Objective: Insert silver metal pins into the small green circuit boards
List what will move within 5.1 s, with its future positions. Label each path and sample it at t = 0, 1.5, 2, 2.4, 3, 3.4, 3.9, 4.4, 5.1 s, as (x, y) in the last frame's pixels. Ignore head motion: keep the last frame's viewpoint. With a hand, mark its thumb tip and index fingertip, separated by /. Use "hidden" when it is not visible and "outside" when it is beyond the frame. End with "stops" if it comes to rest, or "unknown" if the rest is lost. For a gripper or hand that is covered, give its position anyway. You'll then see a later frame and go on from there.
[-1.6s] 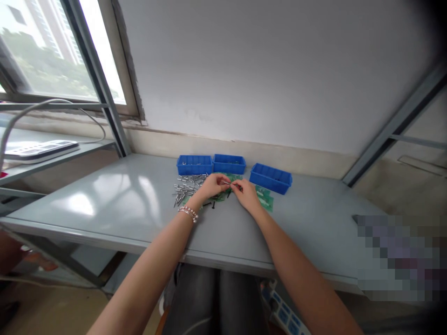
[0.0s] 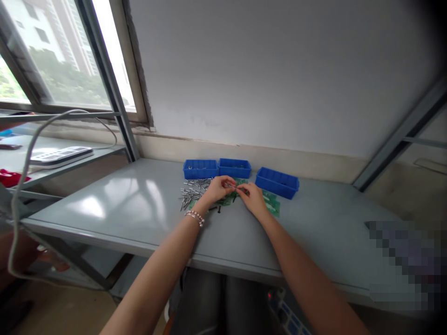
silver metal pin: (235, 187) (237, 187) (212, 169) (190, 171) (193, 170) hidden hidden hidden hidden
left hand: (236, 190)/(236, 185) (239, 191)/(238, 186) (216, 169)/(214, 168) (189, 168)/(188, 168) (194, 170)/(192, 166) (201, 181)/(201, 178) (213, 189)/(217, 186) (216, 190)/(223, 185) (230, 185)/(229, 181)

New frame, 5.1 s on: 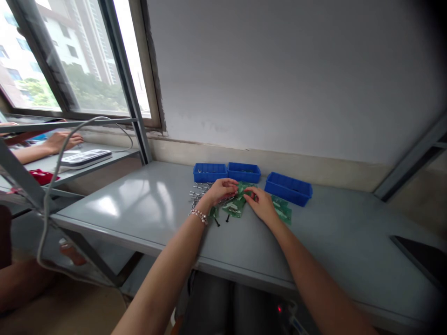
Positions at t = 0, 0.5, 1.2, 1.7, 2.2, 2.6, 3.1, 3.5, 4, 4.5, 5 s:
silver metal pin: (236, 187) (241, 194) (243, 193) stops
left hand: (240, 190)/(239, 185) (245, 195)/(244, 190) (246, 196)/(244, 192) stops

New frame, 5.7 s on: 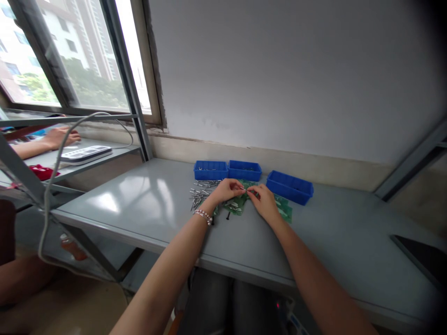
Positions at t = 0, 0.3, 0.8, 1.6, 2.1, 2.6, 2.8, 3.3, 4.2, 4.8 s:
silver metal pin: (245, 190) (245, 190) (246, 190) (246, 190) (246, 190) (246, 190) (246, 190) (230, 168) (202, 168) hidden
left hand: (246, 193)/(243, 190) (246, 192)/(243, 192) (246, 192)/(243, 193) (247, 193)/(245, 192) (247, 194)/(245, 191) (248, 194)/(246, 191) (249, 194)/(246, 191) (233, 171)/(231, 169) (203, 166)/(202, 164) (214, 182)/(215, 180)
right hand: (249, 191)/(246, 191) (248, 191)/(246, 191) (248, 191)/(246, 191) (248, 190)/(246, 190) (248, 191)/(246, 190) (249, 191)/(245, 190) (249, 192)/(245, 189) (250, 189)/(250, 179) (249, 191)/(250, 184) (250, 192)/(248, 186)

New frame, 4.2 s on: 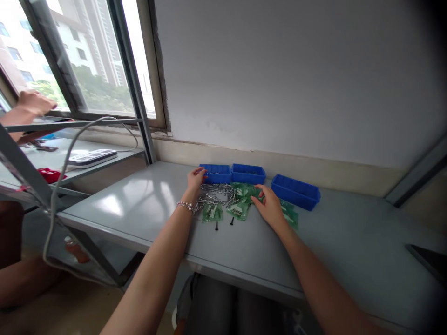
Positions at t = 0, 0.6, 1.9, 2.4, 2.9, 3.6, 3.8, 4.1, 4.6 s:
left hand: (206, 170)/(205, 167) (217, 186)/(218, 184) (246, 195)/(243, 193) (251, 196)/(246, 194) (250, 194)/(246, 192) (246, 194)/(243, 192) (246, 194)/(243, 192) (245, 195)/(243, 193) (250, 196)/(247, 197)
right hand: (254, 196)/(254, 188) (254, 197)/(253, 191) (248, 200)/(247, 199) (250, 199)/(247, 199) (254, 197)/(250, 196) stops

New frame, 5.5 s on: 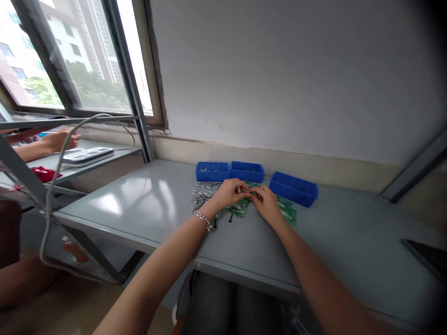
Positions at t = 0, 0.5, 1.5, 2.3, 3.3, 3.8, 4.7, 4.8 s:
silver metal pin: (249, 192) (210, 164) (199, 168) (199, 170) hidden hidden hidden hidden
silver metal pin: hidden hidden hidden hidden hidden (232, 194) (235, 185) (237, 186)
left hand: (252, 196)/(248, 193) (213, 164)/(212, 163) (197, 167)/(199, 164) (202, 167)/(198, 166) (228, 197)/(228, 196) (229, 196)/(233, 197) (239, 185)/(237, 186) (242, 187)/(239, 187)

